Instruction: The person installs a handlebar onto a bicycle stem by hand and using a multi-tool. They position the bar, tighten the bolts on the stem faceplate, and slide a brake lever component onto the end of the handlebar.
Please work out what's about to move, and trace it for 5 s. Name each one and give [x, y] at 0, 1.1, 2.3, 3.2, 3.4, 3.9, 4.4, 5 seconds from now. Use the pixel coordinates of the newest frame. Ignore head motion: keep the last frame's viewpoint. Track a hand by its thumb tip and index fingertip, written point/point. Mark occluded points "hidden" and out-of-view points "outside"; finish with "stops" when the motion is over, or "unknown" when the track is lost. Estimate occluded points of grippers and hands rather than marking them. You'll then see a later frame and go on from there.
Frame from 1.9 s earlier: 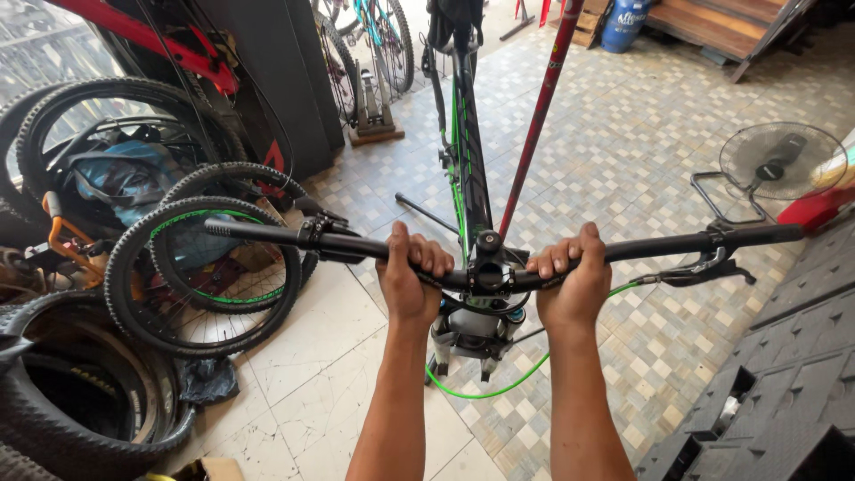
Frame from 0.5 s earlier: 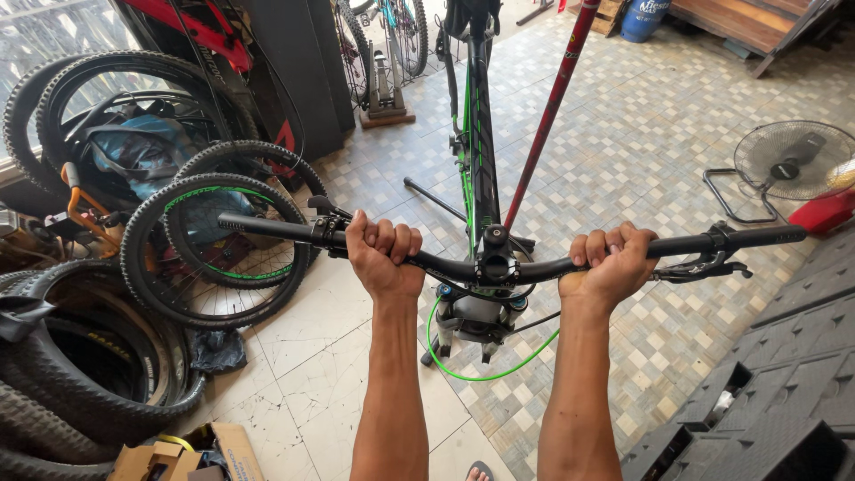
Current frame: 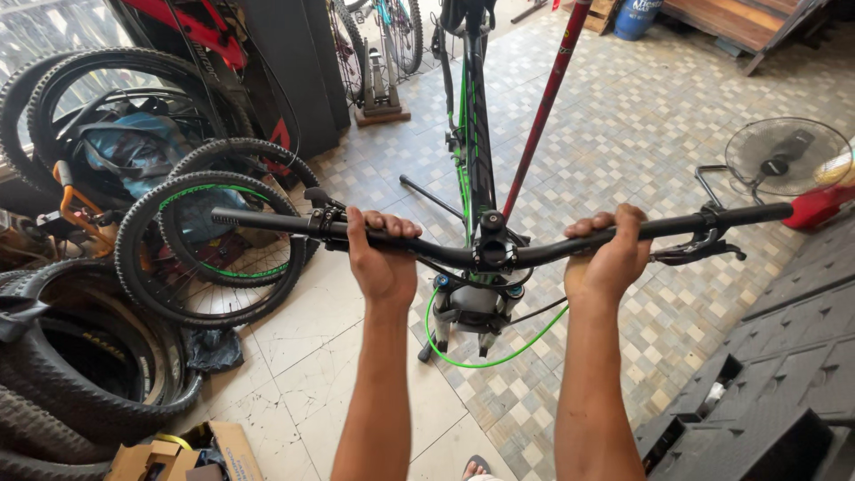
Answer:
black bicycle handlebar: [492, 259] [496, 279] [492, 270] [494, 269] [492, 271] [491, 271] [491, 266] [491, 275]
left hand: [349, 212]/[375, 228] [440, 274]/[435, 265] [452, 265]/[446, 274] [452, 269]/[449, 277] [452, 268]/[448, 278] [452, 267]/[448, 278] [456, 280]/[447, 256] [295, 269]/[261, 250]
right hand: [620, 213]/[623, 214] [545, 267]/[546, 269] [530, 261]/[536, 272] [543, 266]/[547, 275] [541, 264]/[545, 274] [540, 261]/[544, 273] [535, 266]/[538, 259] [593, 263]/[590, 236]

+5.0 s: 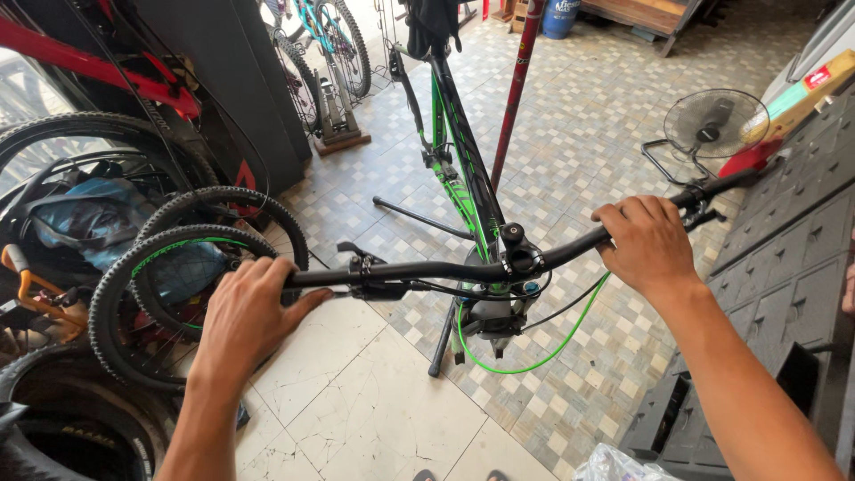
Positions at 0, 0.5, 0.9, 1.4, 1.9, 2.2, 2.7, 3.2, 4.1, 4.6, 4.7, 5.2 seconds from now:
black bicycle handlebar: [518, 269] [524, 268] [537, 251] [536, 248] [532, 265] [519, 264] [518, 266] [515, 270] [519, 270] [543, 282] [543, 282] [588, 295]
left hand: [327, 298]/[287, 286] [421, 456]/[378, 444] outside/[475, 467] outside/[480, 451] [307, 363]/[293, 322] [394, 284]/[354, 245] [427, 250]/[421, 258] [431, 250]/[427, 258] [432, 249]/[427, 253] [518, 432]/[503, 423] [502, 435]/[490, 431] [591, 312]/[592, 279]
right hand: [605, 240]/[598, 215] [570, 208]/[556, 161] [564, 197]/[528, 153] [567, 193]/[527, 154] [595, 227]/[595, 200] [603, 248]/[612, 239] [613, 250]/[610, 251] [603, 242]/[609, 247] [610, 233]/[615, 244] [694, 366]/[748, 318] [719, 417]/[781, 380] outside

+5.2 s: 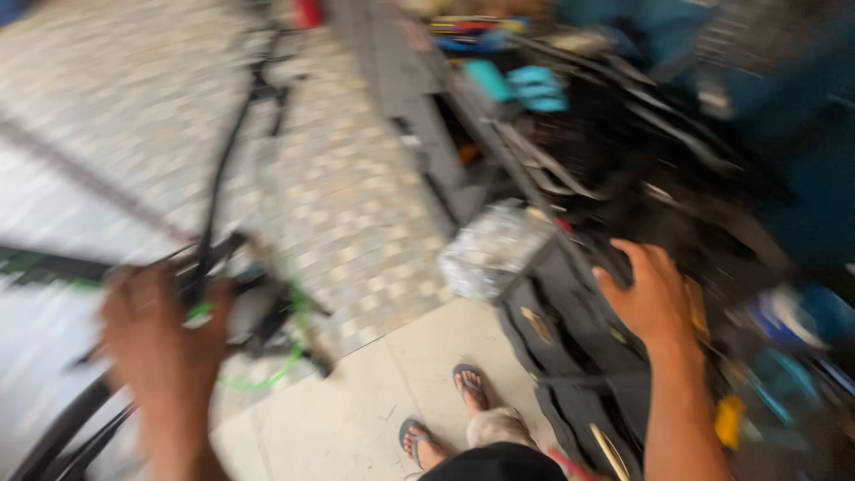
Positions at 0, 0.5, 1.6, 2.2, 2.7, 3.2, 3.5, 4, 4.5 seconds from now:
black bicycle handlebar: [194, 283] hidden [179, 308] stops
yellow folding multi-tool: [696, 310] [696, 310] [265, 343] [233, 335] [221, 336] [209, 327] [198, 330] [200, 325] [243, 354]
left hand: [218, 287]/[173, 273] [572, 340]/[574, 307] [223, 320]/[248, 290] [204, 300]/[235, 281] [201, 298]/[232, 277] [201, 294]/[233, 271] [190, 293]/[223, 269] [191, 299]/[223, 274] [191, 303]/[220, 281]
right hand: [600, 271]/[618, 240] [674, 310]/[708, 292] [284, 341]/[276, 306] [260, 329]/[237, 294] [258, 330]/[231, 295] [262, 322]/[223, 300] [258, 317]/[214, 304] [243, 317]/[231, 282] [261, 301]/[240, 338]

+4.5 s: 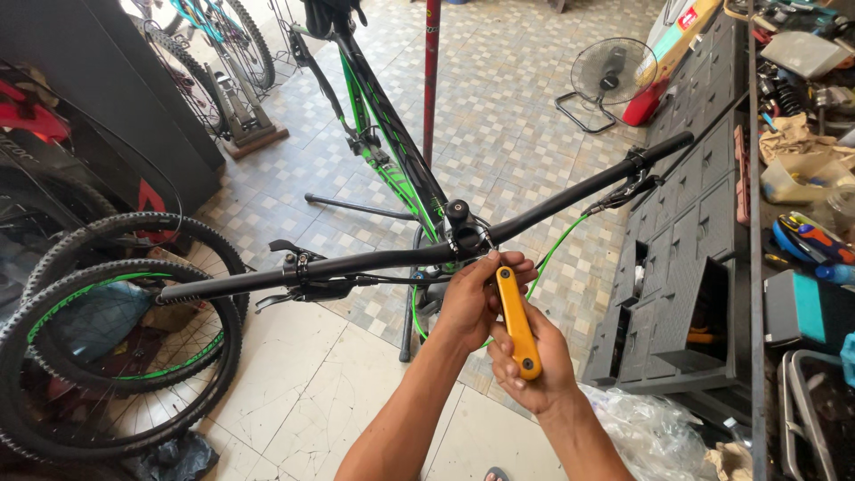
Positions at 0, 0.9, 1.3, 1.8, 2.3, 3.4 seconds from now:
yellow folding multi-tool: [517, 322] [489, 314] [488, 299] [493, 304] [488, 332] [484, 293]
left hand: [493, 254]/[517, 259] [458, 264]/[478, 275] [457, 263]/[477, 271] [459, 260]/[480, 269] [463, 261]/[480, 271] [468, 267]/[491, 273]
right hand: [527, 297]/[495, 303] [478, 337]/[498, 301] [488, 330]/[498, 287] [480, 313]/[499, 304] [496, 309]/[458, 319] [484, 325]/[497, 277]

